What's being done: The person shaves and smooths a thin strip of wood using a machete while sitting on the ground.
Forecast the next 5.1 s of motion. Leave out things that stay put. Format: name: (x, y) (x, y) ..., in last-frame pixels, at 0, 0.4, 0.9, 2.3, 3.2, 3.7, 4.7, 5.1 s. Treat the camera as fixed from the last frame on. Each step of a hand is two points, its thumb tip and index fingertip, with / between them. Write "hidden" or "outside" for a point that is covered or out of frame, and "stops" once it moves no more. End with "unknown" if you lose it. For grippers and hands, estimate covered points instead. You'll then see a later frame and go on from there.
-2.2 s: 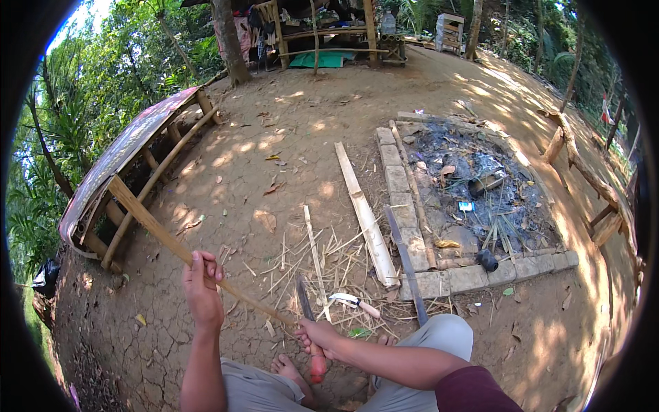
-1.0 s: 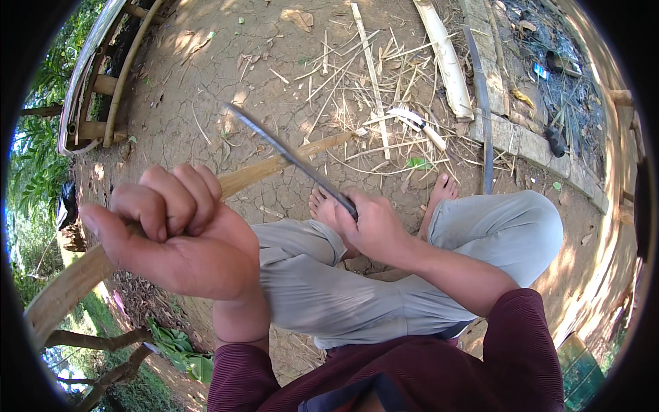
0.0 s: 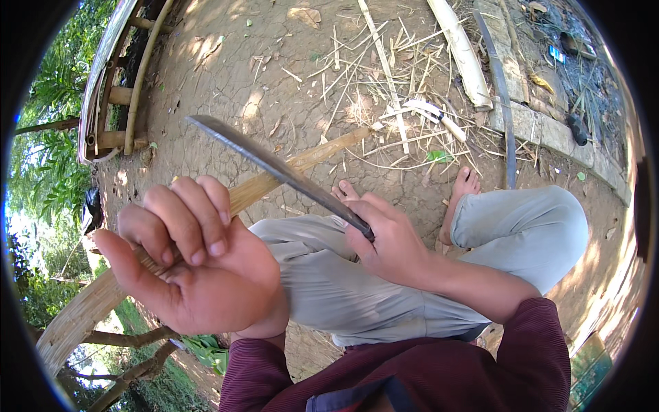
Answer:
thin flat wooden strip: (247, 193) (225, 209) (241, 235) (265, 256) (275, 241) (268, 244) (262, 255) (264, 254)
machete with red handle: (309, 190) (331, 169) (280, 208) (289, 218) (296, 226) (298, 212) (294, 238) (316, 194)
left hand: (91, 271)/(166, 261) (118, 391)/(47, 237) outside/(116, 391) outside outside outside stops
right hand: (351, 227)/(349, 203) (358, 210)/(347, 165) (352, 262)/(327, 214) (379, 264)/(339, 227) (383, 258)/(348, 219) (379, 268)/(335, 240) (385, 263)/(346, 230) (384, 247)/(349, 219)

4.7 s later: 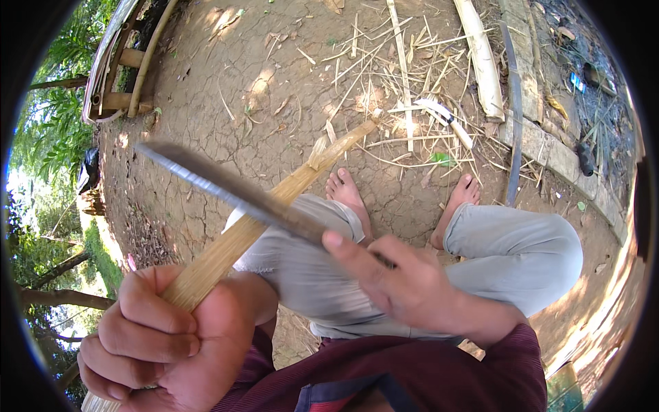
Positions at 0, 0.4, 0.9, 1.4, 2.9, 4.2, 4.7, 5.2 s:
thin flat wooden strip: (247, 231) (249, 229) (248, 221) (249, 223) (266, 204) (177, 257) (204, 296) (220, 266)
machete with red handle: (283, 217) (312, 175) (295, 196) (333, 157) (355, 156) (387, 153) (397, 136) (391, 79)
left hand: outside/(123, 391) outside/(126, 389) outside/(121, 384) outside/(121, 384) outside/(120, 380) (87, 326)/(114, 296) (131, 408)/(126, 409) (153, 396)/(133, 383)
right hand: (374, 256)/(338, 216) (375, 239)/(343, 205) (383, 241)/(345, 210) (381, 232)/(355, 183) (384, 215)/(366, 173) (390, 174)/(390, 154) (385, 123)/(377, 136) (350, 58)/(364, 70)

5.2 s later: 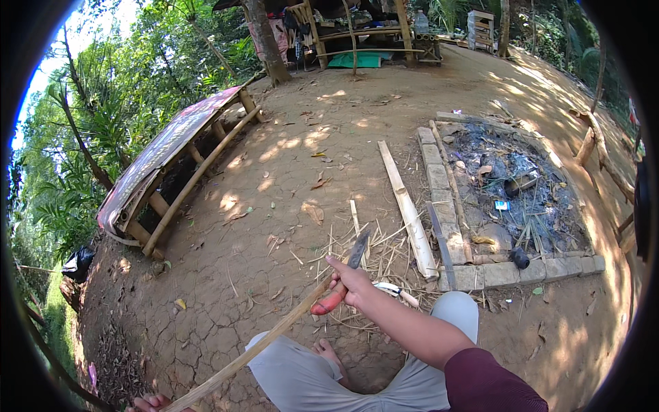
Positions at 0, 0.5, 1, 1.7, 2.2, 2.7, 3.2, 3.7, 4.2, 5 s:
thin flat wooden strip: (257, 348) (254, 351) (303, 303) (335, 282) (334, 305) (343, 306) (350, 303) (351, 302) (333, 294) (341, 303)
machete with red handle: (349, 270) (343, 258) (373, 218) (362, 222) (336, 298) (336, 290) (370, 213) (386, 214) (395, 184) (355, 264)
left hand: outside/(128, 409) outside (188, 367)/(175, 360) (329, 264)/(341, 266) (328, 274)/(340, 289) (336, 281)/(350, 294) (343, 286)/(355, 299) (347, 286)/(357, 300) (321, 278)/(344, 281) (332, 286)/(351, 299)
right hand: (327, 260)/(335, 267) (321, 270)/(332, 261) (346, 235)/(357, 222) (373, 255)/(369, 242) (348, 310)/(366, 286) (358, 287)/(382, 271) (378, 241)/(401, 229) (399, 221)/(417, 208) (408, 208)/(422, 222) (368, 275)/(388, 252)

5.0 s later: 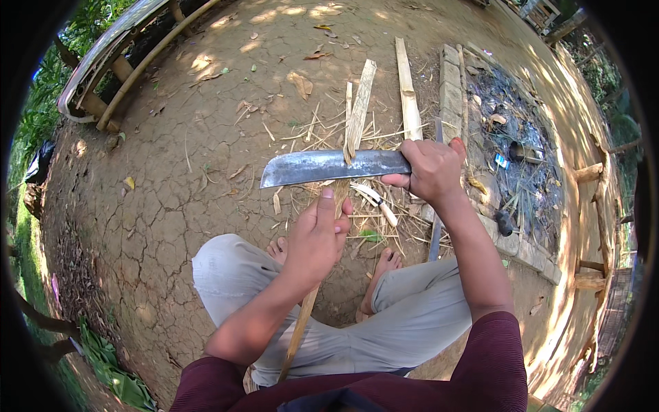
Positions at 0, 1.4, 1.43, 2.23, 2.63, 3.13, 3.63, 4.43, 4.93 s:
thin flat wooden strip: (334, 216) (335, 214) (335, 215) (341, 205) (329, 205) (339, 210) (335, 203) (351, 209) (345, 209)
machete with red handle: (362, 163) (387, 118) (386, 114) (366, 138) (350, 144) (395, 107) (329, 203) (351, 175) (469, 92)
left hand: (327, 188)/(349, 214) (324, 189)/(354, 209) (324, 190)/(354, 210) (341, 203)/(354, 223) (331, 205)/(339, 224) (343, 209)/(346, 230) (338, 209)/(340, 228) (352, 223)/(359, 224) (344, 228)/(355, 236)
right hand: (377, 183)/(410, 162) (385, 147)/(392, 172) (382, 149)/(388, 172) (385, 167)/(395, 169) (385, 162)/(394, 161) (414, 129)/(421, 131) (374, 177)/(380, 181) (384, 152)/(395, 166) (465, 120)/(472, 130)

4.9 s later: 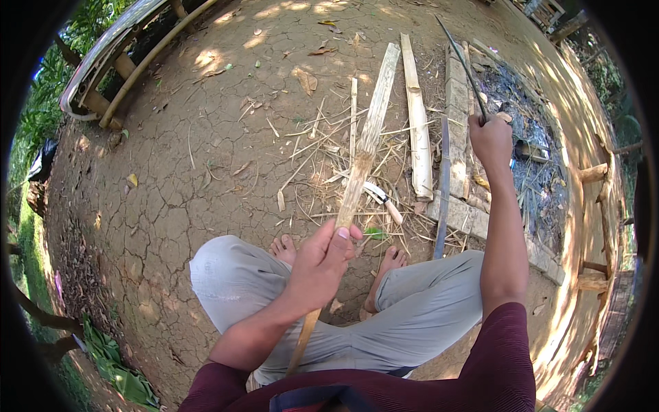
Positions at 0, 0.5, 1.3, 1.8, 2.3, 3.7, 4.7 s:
thin flat wooden strip: (348, 208) (331, 205) (224, 25) (180, 83) (199, 186) (313, 232) (295, 223)
machete with red handle: (474, 88) (336, 186) (370, 161) (354, 175) (321, 190) (317, 212) (313, 214)
left hand: (347, 228)/(358, 236) (330, 206)/(348, 216) outside unknown
right hand: (470, 116)/(476, 127) (370, 191)/(381, 195) (343, 199)/(341, 183) (341, 206)/(346, 200) (329, 211)/(329, 204) (325, 255)/(337, 248) (327, 258)/(333, 248)

